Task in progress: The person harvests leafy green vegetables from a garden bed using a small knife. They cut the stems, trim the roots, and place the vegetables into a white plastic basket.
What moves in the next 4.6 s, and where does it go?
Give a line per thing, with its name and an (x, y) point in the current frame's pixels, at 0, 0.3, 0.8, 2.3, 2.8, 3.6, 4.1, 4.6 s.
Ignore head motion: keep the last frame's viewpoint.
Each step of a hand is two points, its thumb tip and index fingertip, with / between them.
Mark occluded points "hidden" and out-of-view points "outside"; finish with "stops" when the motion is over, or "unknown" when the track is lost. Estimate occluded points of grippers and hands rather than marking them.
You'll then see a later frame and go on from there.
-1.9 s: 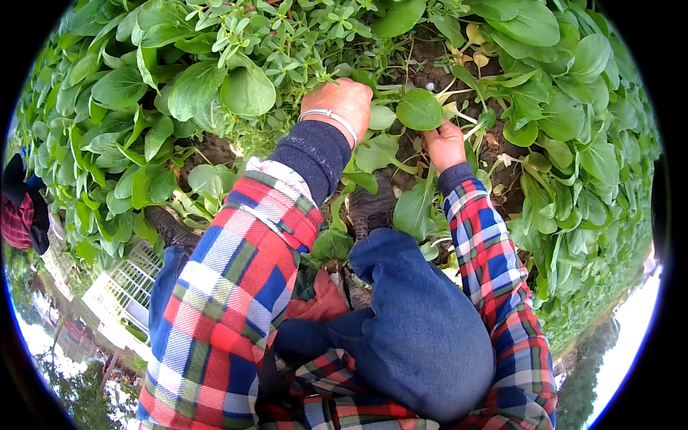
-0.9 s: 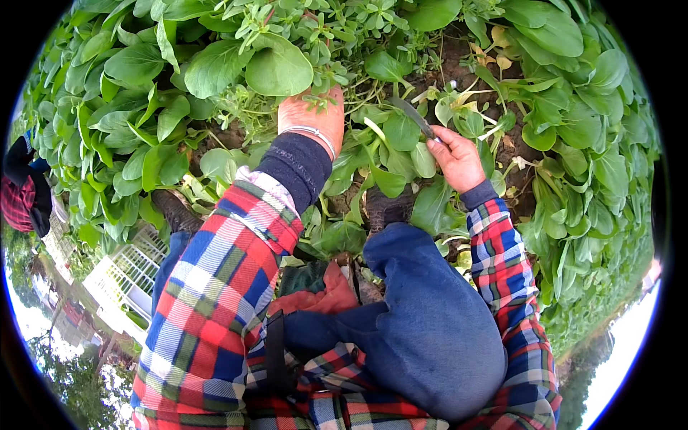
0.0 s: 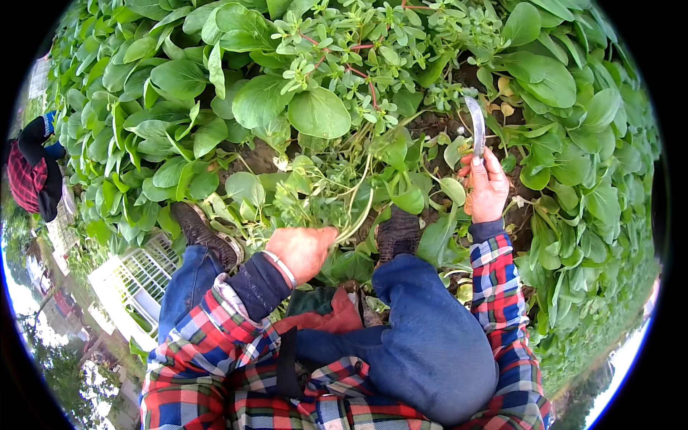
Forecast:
curved knife with wooden handle: (478, 150) (482, 137) (479, 159) (372, 223) (376, 94) (357, 92) (346, 91) (346, 105)
thin-stemmed weed clump: (328, 204) (323, 180) hidden hidden hidden hidden hidden hidden
red-stemmed purslane clump: (371, 56) (371, 56) (359, 56) (346, 243) stops
large bunch of bok choy: hidden hidden hidden (270, 97) (270, 97) (250, 68) (253, 78) (259, 91)
left hand: (322, 247)/(325, 234) (450, 203)/(478, 169) (366, 106)/(362, 70) (352, 100)/(350, 65) (272, 104)/(273, 77) (275, 94)/(271, 74) (270, 106)/(275, 89) (269, 112)/(271, 103)
right hand: (473, 159)/(474, 143) (483, 150)/(480, 141) (479, 163)/(475, 157) (376, 228)/(372, 220) (373, 105)/(375, 97) (344, 97)/(337, 85) (348, 101)/(341, 89) (337, 99)/(329, 89)

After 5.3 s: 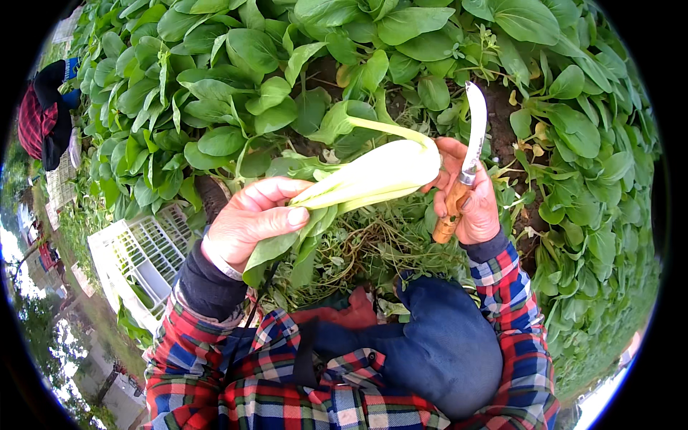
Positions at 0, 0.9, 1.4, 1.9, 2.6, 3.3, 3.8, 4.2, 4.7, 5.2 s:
curved knife with wooden handle: (468, 170) (502, 128) (490, 104) (480, 164) (490, 210) (523, 192) (483, 153) (431, 77) hidden hidden
large bunch of bok choy: (349, 188) (411, 214) (406, 166) (427, 181) (423, 235) (445, 240) (434, 181) (357, 59) (355, 69) (355, 77)
left hand: (302, 214)/(314, 190) (418, 245)/(418, 197) (427, 198)/(417, 154) (448, 202)/(440, 153) (426, 261)/(439, 208) (446, 284)/(459, 204) (430, 200)/(438, 157) (365, 64)/(382, 24) (361, 75)/(386, 33) (357, 75)/(367, 60)
right hand: (458, 202)/(442, 150) (485, 119)/(486, 130) (471, 105)/(470, 109) (456, 180)/(451, 166) (474, 204)/(482, 185) (494, 214)/(489, 168) (472, 150)/(478, 144) (428, 86)/(430, 78) (424, 79)/(424, 70) (425, 89)/(425, 78)

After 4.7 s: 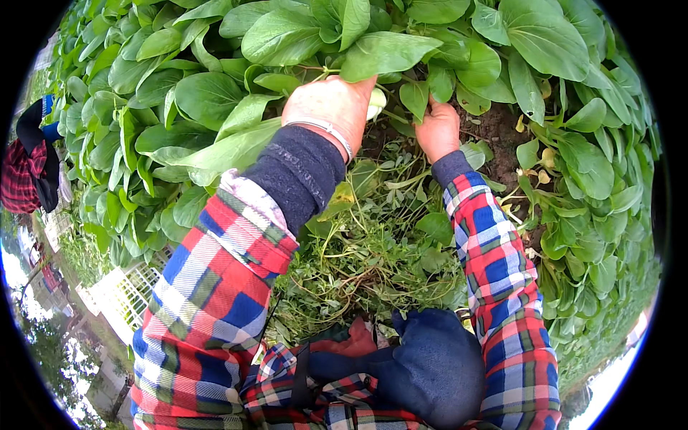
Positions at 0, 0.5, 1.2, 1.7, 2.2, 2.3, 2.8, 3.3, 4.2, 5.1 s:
curved knife with wooden handle: hidden hidden (419, 144) (414, 114) (401, 114) (403, 115) (421, 132) (484, 149) (430, 135) (399, 81)
large bunch of bok choy: (339, 113) (341, 116) (324, 184) (357, 259) (334, 122) (334, 122) (334, 157) (320, 237) (382, 139) (318, 109)
left hand: (347, 116)/(376, 59) (343, 111)/(355, 90) (374, 184)/(385, 175) (391, 262)/(415, 201) (342, 138)/(324, 106) (342, 139)/(326, 112) (345, 176)/(331, 139) (351, 271)/(330, 148) (386, 145)/(399, 109) (308, 115)/(308, 84)
right hand: (421, 104)/(420, 92) (422, 114)/(422, 101) (426, 160)/(422, 149) (415, 121)/(415, 108) (399, 119)/(400, 103) (398, 119)/(399, 104) (411, 137)/(411, 128) (470, 154)/(466, 136) (421, 106)/(418, 100) (397, 91)/(395, 84)

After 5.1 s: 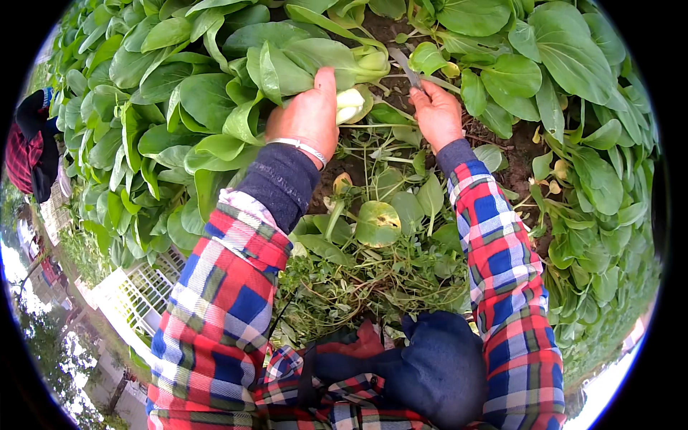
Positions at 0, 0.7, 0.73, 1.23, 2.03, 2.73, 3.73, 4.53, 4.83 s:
curved knife with wooden handle: (414, 82) (407, 90) (403, 88) (431, 113) outside outside outside (189, 422) (189, 424)
large bunch of bok choy: (333, 110) (340, 123) (340, 121) (327, 175) (338, 410) outside outside (217, 389) (220, 395)
left hand: (322, 116)/(322, 83) (332, 134)/(330, 91) (332, 134)/(329, 92) (352, 203)/(333, 137) outside outside outside outside/(172, 403) outside/(171, 402)
right hand: (412, 92)/(410, 84) (400, 91)/(395, 91) (397, 90)/(392, 91) (439, 105)/(416, 108) outside outside outside outside/(208, 410) outside/(213, 415)

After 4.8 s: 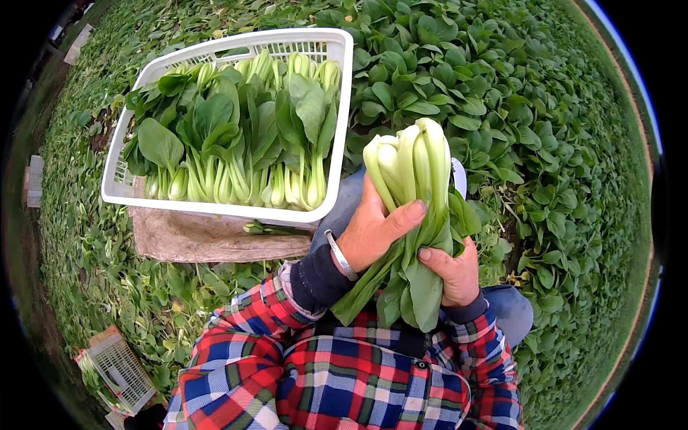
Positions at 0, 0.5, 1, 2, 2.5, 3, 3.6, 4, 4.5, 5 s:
curved knife with wooden handle: (460, 185) (460, 212) (458, 238) (464, 215) (511, 232) (478, 215) (486, 199) (477, 188) stops
large bunch of bok choy: (414, 215) (401, 241) (206, 117) (161, 163) (174, 131) hidden hidden hidden hidden hidden
small bunch of bok choy: hidden hidden hidden hidden hidden (487, 159) (458, 145) (458, 151) (459, 149) (453, 148)
left hand: (413, 198)/(396, 151) (414, 226)/(435, 217) (234, 120)/(236, 109) (158, 180)/(149, 175) (157, 122)/(135, 104) (491, 226)/(502, 224) (469, 152)/(472, 140) (468, 162)/(467, 157) (469, 166)/(468, 163) (468, 159)/(468, 146)
right hand: (423, 254)/(433, 214) (433, 261)/(418, 233) (476, 209)/(431, 222) (471, 198)/(446, 201) (510, 224)/(508, 222) (478, 217)/(476, 214) (484, 200)/(485, 196) (475, 189)/(476, 187) stops

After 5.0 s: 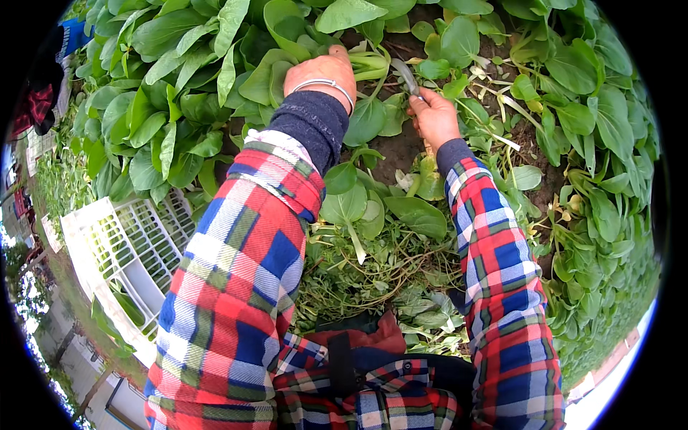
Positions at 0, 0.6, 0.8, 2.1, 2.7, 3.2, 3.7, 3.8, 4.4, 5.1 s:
curved knife with wooden handle: (415, 92) (437, 106) (473, 98) (431, 121) (377, 109) (366, 115) (400, 121) (418, 123) (477, 152) (420, 124)
small bunch of bok choy: (328, 64) (364, 84) (387, 95) (317, 108) (301, 116) (305, 130) (279, 142) (272, 150) (388, 182) (301, 145)
left hand: (347, 83)/(332, 54) (364, 108)/(357, 100) (381, 137)/(382, 126) (339, 110)/(306, 56) (316, 119)/(293, 109) (318, 135)/(299, 123) (306, 144)/(294, 131) (311, 154)/(298, 135) (419, 210)/(458, 149) (309, 168)/(295, 100)
right hand: (410, 96)/(409, 92) (430, 103)/(432, 97) (447, 110)/(463, 90) (430, 130)/(425, 125) (374, 117)/(375, 112) (366, 119)/(362, 119) (393, 123)/(387, 122) (412, 128)/(404, 114) (466, 159)/(453, 143) (422, 132)/(426, 120)

